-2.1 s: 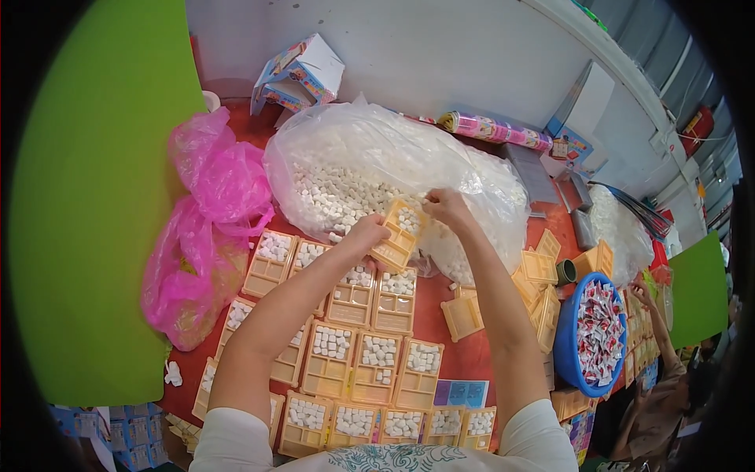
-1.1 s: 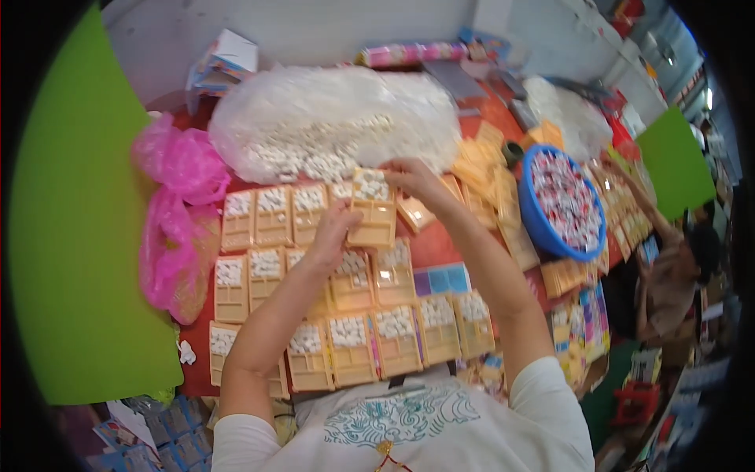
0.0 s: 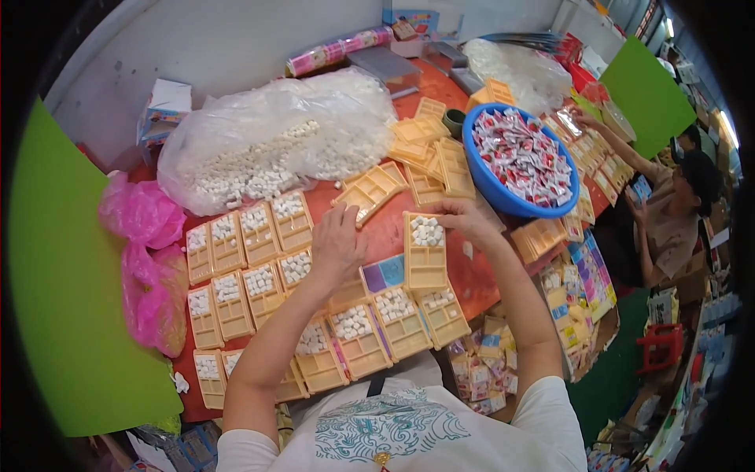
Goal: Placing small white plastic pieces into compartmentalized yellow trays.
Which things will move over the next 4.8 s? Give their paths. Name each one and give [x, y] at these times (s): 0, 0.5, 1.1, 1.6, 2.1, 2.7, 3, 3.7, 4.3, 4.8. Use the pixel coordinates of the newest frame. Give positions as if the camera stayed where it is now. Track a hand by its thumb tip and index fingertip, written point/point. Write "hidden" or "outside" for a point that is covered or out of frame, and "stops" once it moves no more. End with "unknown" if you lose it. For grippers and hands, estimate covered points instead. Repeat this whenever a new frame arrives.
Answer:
yellow compartment tray: [426, 250] [396, 246] stops
yellow compartment tray: [370, 192] [374, 189] [351, 176] [342, 175] [333, 182] [326, 195] [296, 201] [234, 214] [268, 188] [290, 172]
left hand: [362, 234]/[356, 208] [362, 218]/[365, 183] [345, 201]/[334, 171] [338, 197]/[334, 168] [320, 192]/[340, 183] [309, 225]/[298, 180] [276, 213]/[263, 194] [215, 212]/[209, 200] [250, 180]/[245, 165] [274, 155]/[270, 144]
right hand: [435, 222]/[426, 216] [400, 218]/[393, 214] [416, 182]/[417, 160] [406, 157]/[405, 138] [346, 158]/[339, 153] [344, 184]/[330, 164] [321, 193]/[319, 176] [292, 84]/[304, 61] [297, 150]/[291, 137] [276, 149]/[264, 147]

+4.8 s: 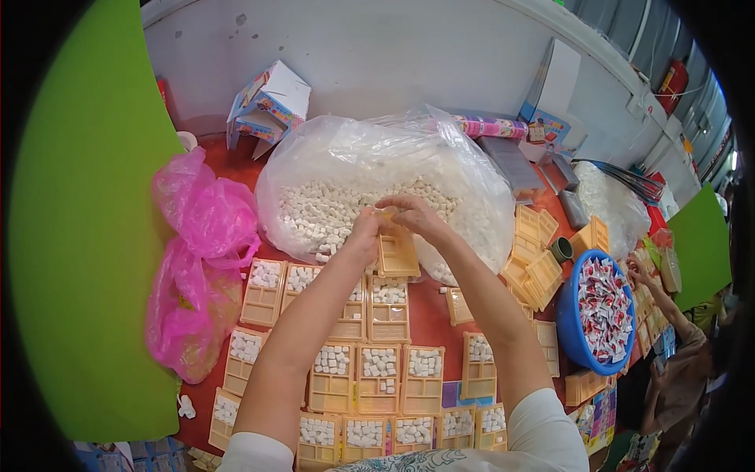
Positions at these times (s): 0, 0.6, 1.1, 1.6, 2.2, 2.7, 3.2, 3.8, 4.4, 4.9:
yellow compartment tray: [396, 245] [391, 248] [391, 260] [392, 250] [362, 246] [380, 260] [378, 275] [386, 345] [422, 388] [447, 423]
left hand: [388, 220]/[384, 203] [375, 237]/[366, 210] [384, 235]/[371, 205] [379, 239]/[379, 218] [349, 242]/[352, 221] [369, 254]/[371, 231] [365, 270]/[368, 243] [373, 339]/[376, 307] [411, 380]/[411, 349] [430, 417]/[440, 386]
right hand: [395, 218]/[381, 207] [410, 215]/[409, 207] [407, 251]/[399, 235] [408, 237]/[397, 228] [411, 218]/[408, 216] [380, 231]/[371, 223] [378, 237]/[376, 229] [400, 344]/[403, 339] [433, 355]/[431, 348] [471, 415]/[484, 392]

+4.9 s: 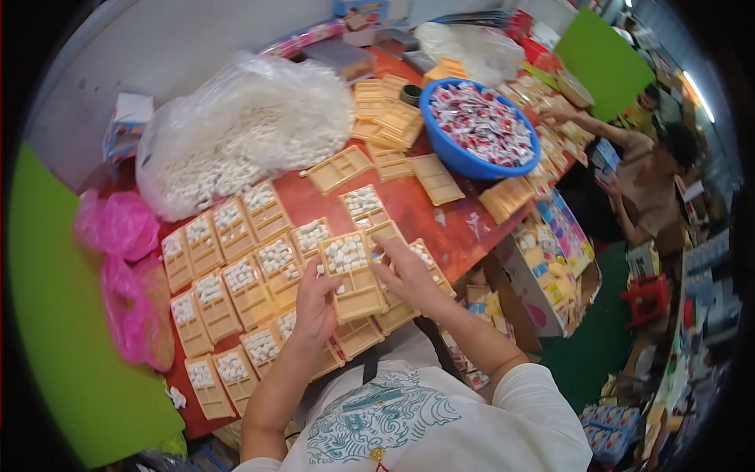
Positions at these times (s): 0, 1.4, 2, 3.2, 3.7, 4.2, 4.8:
yellow compartment tray: [353, 276] [451, 251] [449, 252] [449, 252] hidden hidden hidden
yellow compartment tray: [339, 169] [339, 169] [339, 169] [334, 165] [262, 185] [261, 207] [237, 167]
left hand: [340, 281]/[335, 249] [395, 277]/[399, 265] [393, 260]/[401, 247] [298, 207]/[296, 193] [264, 196]/[256, 176] [258, 214]/[252, 193] [233, 174]/[228, 156]
right hand: [378, 262]/[376, 234] [468, 243]/[464, 227] [406, 262]/[404, 252] [338, 184]/[334, 181] [285, 160]/[287, 157] [286, 169]/[284, 167] [274, 147]/[270, 141]

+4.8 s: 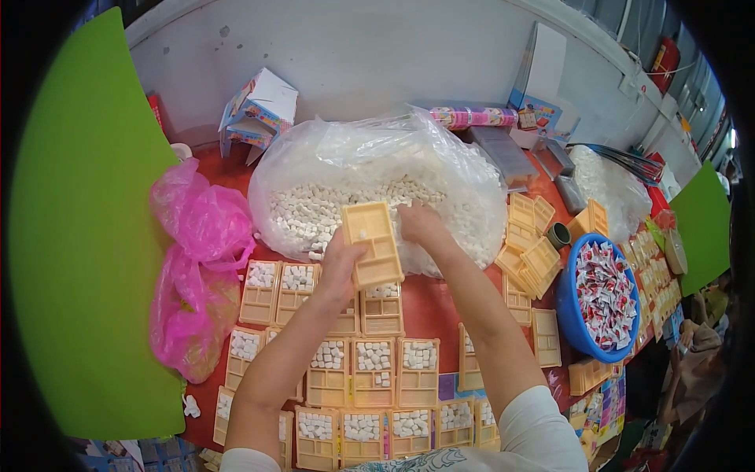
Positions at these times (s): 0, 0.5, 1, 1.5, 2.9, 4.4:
yellow compartment tray: [373, 244] [396, 236] [397, 238] [395, 247] [440, 315] [433, 285]
left hand: [366, 249]/[365, 222] [392, 236]/[393, 218] [393, 241]/[393, 213] [390, 251]/[395, 224] [419, 280]/[428, 272] [418, 336]/[414, 326]
right hand: [409, 226]/[407, 216] [416, 206]/[408, 197] [404, 215]/[392, 198] [417, 201]/[418, 191] [450, 298]/[449, 274] [451, 273]/[452, 256]

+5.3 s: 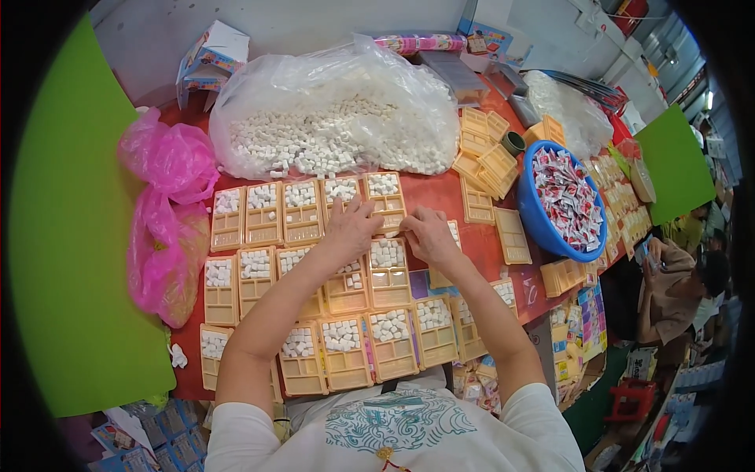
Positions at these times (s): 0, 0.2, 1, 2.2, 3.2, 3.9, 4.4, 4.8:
yellow compartment tray: [477, 202] [477, 202] [477, 202] [477, 202] [477, 201] [390, 186] [305, 170] [322, 149]
left hand: [372, 229]/[376, 222] [374, 228]/[376, 221] [374, 232]/[373, 230] [358, 246]/[367, 234] [377, 239]/[382, 230] [379, 192]/[387, 174] [294, 169]/[292, 152] [315, 150]/[316, 134]
right hand: [407, 235]/[404, 227] [406, 230]/[404, 224] [398, 208]/[400, 206] [458, 228]/[460, 227] [470, 218]/[471, 216] [402, 224]/[397, 218] [343, 124]/[343, 120] [341, 120]/[340, 118]

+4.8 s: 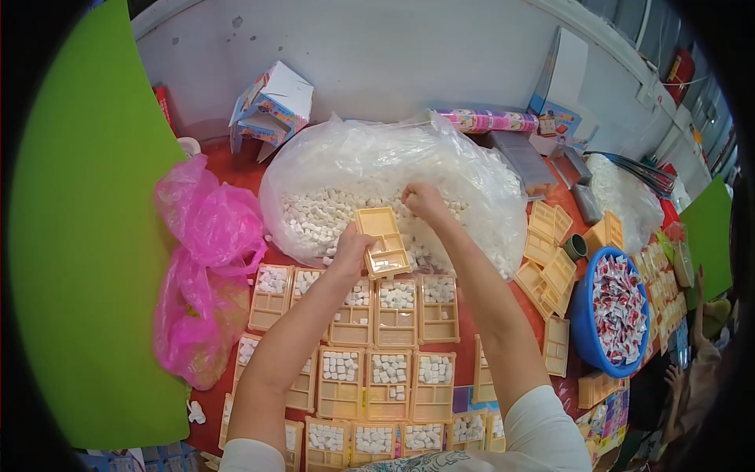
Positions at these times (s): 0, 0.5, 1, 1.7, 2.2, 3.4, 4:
yellow compartment tray: [382, 242] [391, 247] [390, 249] [448, 314] [515, 341] [478, 296] [482, 300]
large clear plastic bag of white pieces: [392, 192] [392, 192] [392, 192] [392, 192] [392, 192] [400, 193] [408, 197]
left hand: [374, 241]/[377, 221] [381, 248]/[383, 227] [380, 248]/[381, 227] [435, 313]/[440, 284] [482, 342]/[479, 318] [458, 232]/[458, 226] [465, 292]/[474, 282]
right hand: [404, 204]/[402, 201] [413, 209]/[413, 208] [396, 208]/[392, 207] [463, 287]/[460, 266] [524, 321]/[522, 299] [487, 280]/[491, 263] [489, 293]/[488, 283]

